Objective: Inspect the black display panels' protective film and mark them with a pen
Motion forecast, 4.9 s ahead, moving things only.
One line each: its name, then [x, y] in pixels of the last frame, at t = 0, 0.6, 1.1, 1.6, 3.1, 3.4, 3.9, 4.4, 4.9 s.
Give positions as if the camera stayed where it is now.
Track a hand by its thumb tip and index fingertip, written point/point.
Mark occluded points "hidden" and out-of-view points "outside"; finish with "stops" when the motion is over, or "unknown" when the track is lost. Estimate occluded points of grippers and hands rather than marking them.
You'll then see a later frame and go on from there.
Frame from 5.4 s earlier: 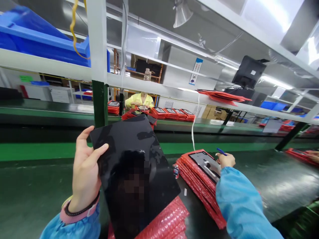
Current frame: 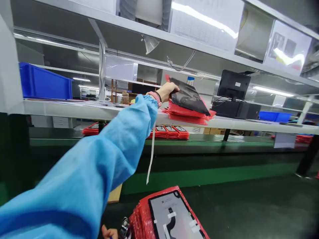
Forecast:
blue pen: hidden hidden outside outside [103, 226] [113, 211] [87, 223] [60, 232] outside
black display panel: hidden hidden outside outside outside outside outside [14, 226] [39, 210]

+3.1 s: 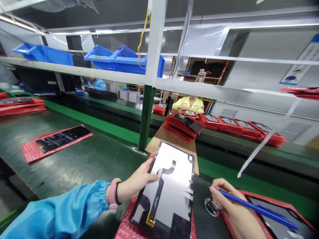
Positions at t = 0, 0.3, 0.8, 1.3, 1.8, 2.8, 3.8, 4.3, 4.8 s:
blue pen: [254, 208] [258, 199] [241, 196] [231, 192] [232, 200] [204, 196] [205, 202] [218, 216] [237, 226]
black display panel: [166, 191] [171, 168] [165, 133] [183, 166] [190, 162] [167, 144] [165, 147] [160, 156] [160, 156]
left hand: [162, 180]/[164, 163] [164, 158]/[161, 141] [155, 137]/[154, 135] [167, 163]/[181, 162] [177, 205]/[180, 202] [134, 137]/[137, 136] [133, 131]/[133, 131] [129, 132]/[128, 135] [130, 132]/[129, 135]
right hand: [208, 184]/[212, 191] [213, 173]/[215, 175] [217, 165]/[203, 162] [213, 176]/[196, 175] [214, 185]/[203, 168] [189, 175]/[199, 156] [182, 181]/[182, 167] [192, 189]/[189, 179] [200, 189]/[190, 181]

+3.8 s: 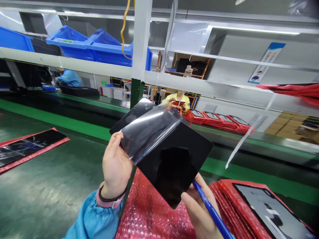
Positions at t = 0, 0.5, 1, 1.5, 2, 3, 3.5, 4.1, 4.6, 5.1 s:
blue pen: [212, 211] [223, 220] [240, 227] [225, 213] [209, 212] [264, 205] [276, 204] [237, 177] [232, 177] hidden
black display panel: [162, 151] [156, 161] [155, 161] [160, 182] [163, 181] [187, 190] [197, 195] [202, 188] [198, 186] [194, 185]
left hand: [120, 134]/[121, 134] [115, 135]/[114, 139] [116, 135]/[116, 138] [129, 143]/[133, 152] [132, 152]/[136, 163] [150, 188]/[164, 200] [156, 193]/[135, 158] [183, 232]/[162, 166] [181, 224]/[178, 176] [177, 211]/[171, 156]
right hand: [184, 189]/[181, 171] [193, 194]/[187, 181] [199, 191]/[189, 183] [193, 185]/[187, 174] [179, 200]/[185, 168] [208, 196]/[231, 189] [234, 194]/[243, 186] [223, 179]/[232, 177] [218, 176]/[226, 173] unknown

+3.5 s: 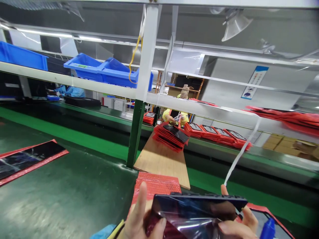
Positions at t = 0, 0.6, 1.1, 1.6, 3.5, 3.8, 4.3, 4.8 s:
blue pen: [268, 229] [230, 200] [227, 199] hidden hidden [218, 201] [189, 196] [176, 204]
black display panel: [194, 218] [197, 211] [194, 209] [189, 207] [175, 217] [177, 224] [161, 235] outside
red bubble wrap sleeve: [157, 187] [157, 187] [157, 187] [157, 187] [157, 187] [157, 187] [157, 187] outside
left hand: [156, 215]/[138, 178] outside/[162, 186] outside/[177, 197] [176, 236]/[170, 177] [155, 161]/[159, 154] [157, 161]/[161, 155] [132, 189]/[132, 185] [142, 206]/[134, 203]
right hand: [231, 217]/[238, 208] [218, 201]/[227, 200] [213, 198]/[221, 195] unknown

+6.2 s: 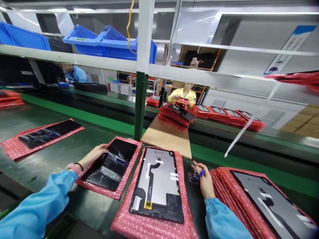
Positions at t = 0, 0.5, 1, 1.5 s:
blue pen: [201, 174] [208, 185] [191, 191] [193, 188]
black display panel: [111, 163] [116, 158] stops
left hand: [110, 152]/[111, 146] [141, 169]/[142, 164] [141, 167]/[142, 161] [153, 160]/[153, 159]
right hand: [197, 166]/[197, 165] [203, 170]/[188, 173] [171, 184]/[180, 195] [175, 177]/[181, 190]

